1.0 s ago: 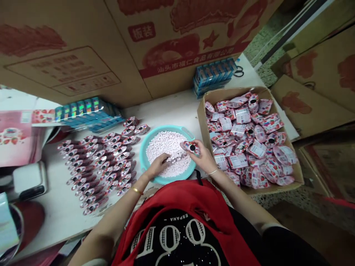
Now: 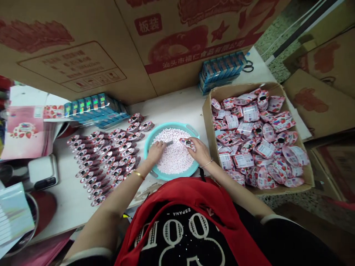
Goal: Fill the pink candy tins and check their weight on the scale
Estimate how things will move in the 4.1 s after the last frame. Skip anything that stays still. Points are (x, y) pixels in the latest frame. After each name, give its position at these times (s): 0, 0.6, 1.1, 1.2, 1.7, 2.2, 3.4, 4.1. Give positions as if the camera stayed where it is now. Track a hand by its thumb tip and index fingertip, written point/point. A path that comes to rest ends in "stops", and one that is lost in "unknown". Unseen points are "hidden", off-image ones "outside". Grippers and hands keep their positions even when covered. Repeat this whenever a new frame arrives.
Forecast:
small metal scoop: (168, 143) (175, 157) (174, 149) (174, 149) (166, 134) (141, 137) (173, 157) (164, 150)
pink strawberry candy pouch: (187, 143) (187, 143) (179, 151) (181, 151) (158, 139) (137, 138) (139, 141) (139, 141)
pink strawberry candy pouch: hidden hidden hidden hidden hidden (231, 137) (195, 151) (185, 149)
left hand: (163, 148)/(167, 147) (170, 161)/(174, 155) (168, 155)/(171, 155) (166, 154)/(170, 154) (161, 144)/(158, 137) (139, 143)/(136, 138) (167, 160)/(170, 155) (157, 154)/(161, 154)
right hand: (189, 148)/(187, 140) (188, 146)/(186, 139) (182, 153)/(177, 146) (182, 153)/(178, 146) (211, 137)/(214, 132) (224, 135)/(235, 137) (196, 155)/(195, 148) (190, 154)/(185, 147)

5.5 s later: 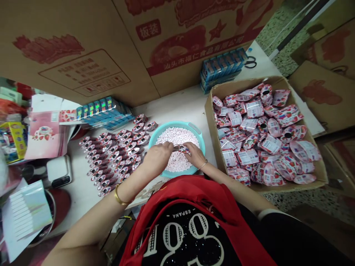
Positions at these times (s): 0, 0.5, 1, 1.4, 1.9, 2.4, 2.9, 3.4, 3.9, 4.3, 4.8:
small metal scoop: (176, 148) (147, 137) (145, 142) (170, 141) (185, 155) (180, 152) (175, 141) (180, 150) (177, 153) (181, 148) (170, 153)
pink strawberry candy pouch: (184, 149) (150, 142) (141, 148) stops
pink strawberry candy pouch: hidden hidden (238, 149) (192, 174) (207, 150) (191, 151) (191, 149) (197, 143) (192, 144) (185, 150) (170, 159)
left hand: (168, 152)/(172, 148) (152, 148)/(146, 142) (146, 150)/(143, 146) (164, 146)/(166, 143) (180, 159)/(186, 156) (171, 157)/(176, 154) (167, 147)/(170, 146) (177, 157)/(181, 154) (171, 158)/(175, 152) (172, 153)/(178, 146) (165, 162)/(163, 155)
right hand: (186, 152)/(181, 146) (222, 144)/(228, 141) (229, 149)/(239, 144) (194, 180)/(193, 168) (203, 154)/(207, 147) (195, 155)/(190, 147) (194, 154)/(190, 146) (196, 146)/(197, 140) (194, 148)/(192, 141) (186, 154)/(182, 147) (173, 163)/(171, 150)

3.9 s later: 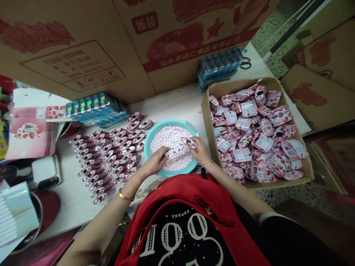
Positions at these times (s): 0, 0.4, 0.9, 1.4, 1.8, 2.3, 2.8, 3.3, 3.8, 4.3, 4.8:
small metal scoop: (174, 151) (178, 147) (167, 151) (128, 148) (139, 148) (165, 160) (184, 150) (178, 150) (169, 135) (183, 153) (177, 150)
pink strawberry candy pouch: (189, 143) (182, 149) (167, 158) (136, 150) (137, 155) hidden hidden hidden hidden hidden hidden
pink strawberry candy pouch: hidden hidden hidden hidden (235, 141) (217, 142) (208, 148) (188, 148) (192, 144) (198, 141) (188, 148)
left hand: (167, 157)/(172, 151) (168, 152)/(175, 144) (162, 161)/(160, 154) (136, 154)/(130, 154) (142, 153)/(137, 149) (161, 161)/(163, 161) (181, 154)/(182, 151) (170, 152)/(172, 151) (163, 139)/(166, 138) (179, 158)/(183, 156) (169, 154)/(173, 152)
right hand: (191, 147)/(189, 140) (183, 153)/(179, 146) (170, 161)/(168, 149) (234, 138)/(237, 136) (221, 149)/(227, 140) (225, 140)/(215, 141) (202, 151)/(208, 146) (190, 153)/(187, 145) (194, 148)/(192, 141) (196, 144)/(198, 140) (191, 153)/(188, 144)

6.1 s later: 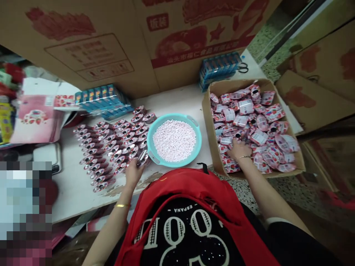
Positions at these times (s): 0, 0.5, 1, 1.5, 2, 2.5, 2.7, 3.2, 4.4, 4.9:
small metal scoop: (142, 157) (169, 135) (182, 148) (177, 140) (167, 126) (181, 138) (182, 141) (181, 137) (173, 137) (178, 133)
pink strawberry candy pouch: (236, 142) (218, 132) (202, 134) (187, 138) (189, 136) (198, 131) (199, 130) (186, 138) (185, 135) (178, 137)
left hand: (144, 163)/(141, 160) (163, 141)/(166, 137) (177, 153)/(183, 150) (170, 143)/(174, 140) (162, 130)/(164, 131) (176, 142)/(181, 140) (175, 145)/(181, 141) (172, 138)/(177, 136) (169, 140)/(171, 139) (174, 139)/(174, 133)
right hand: (229, 149)/(234, 140) (215, 134)/(220, 125) (200, 138)/(202, 131) (191, 142)/(186, 134) (191, 141)/(187, 133) (197, 135)/(198, 128) (198, 134)/(199, 128) (190, 142)/(185, 133) (186, 139)/(183, 132) (177, 139)/(175, 133)

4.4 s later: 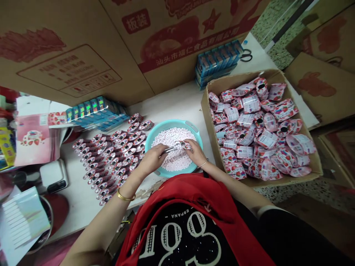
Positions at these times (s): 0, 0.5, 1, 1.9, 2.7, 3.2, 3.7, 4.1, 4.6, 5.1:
small metal scoop: (172, 149) (177, 144) (147, 109) (178, 145) (174, 148) (162, 149) (183, 151) (175, 148) (173, 139) (175, 150)
pink strawberry candy pouch: (185, 145) (177, 150) (149, 112) (147, 115) stops
pink strawberry candy pouch: hidden hidden (242, 108) (206, 133) (181, 146) (185, 141) (191, 138) (186, 140) (183, 144) (187, 140)
left hand: (167, 154)/(170, 151) (172, 152)/(172, 145) (148, 112)/(144, 111) (176, 148)/(180, 146) (167, 152)/(171, 147) (158, 151)/(160, 151) (181, 157)/(184, 154) (171, 153)/(172, 149) (165, 144)/(167, 144) (172, 153)/(173, 151)
right hand: (187, 149)/(183, 141) (176, 151)/(173, 145) (233, 106)/(238, 103) (208, 134)/(207, 131) (184, 150)/(180, 143) (187, 146)/(185, 138) (189, 142)/(189, 134) (188, 144)/(184, 137) (185, 149)/(181, 140) (188, 144)/(186, 135)

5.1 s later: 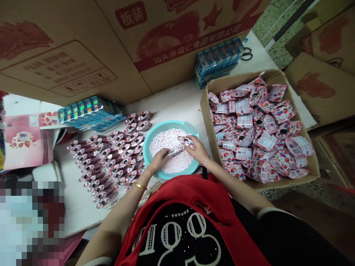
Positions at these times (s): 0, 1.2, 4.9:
small metal scoop: (174, 152) (173, 140) hidden
pink strawberry candy pouch: (186, 142) (175, 148) hidden
left hand: (170, 155)/(172, 153) (173, 152)/(174, 143) outside
right hand: (187, 146)/(185, 137) (175, 151)/(172, 141) outside/(114, 254)

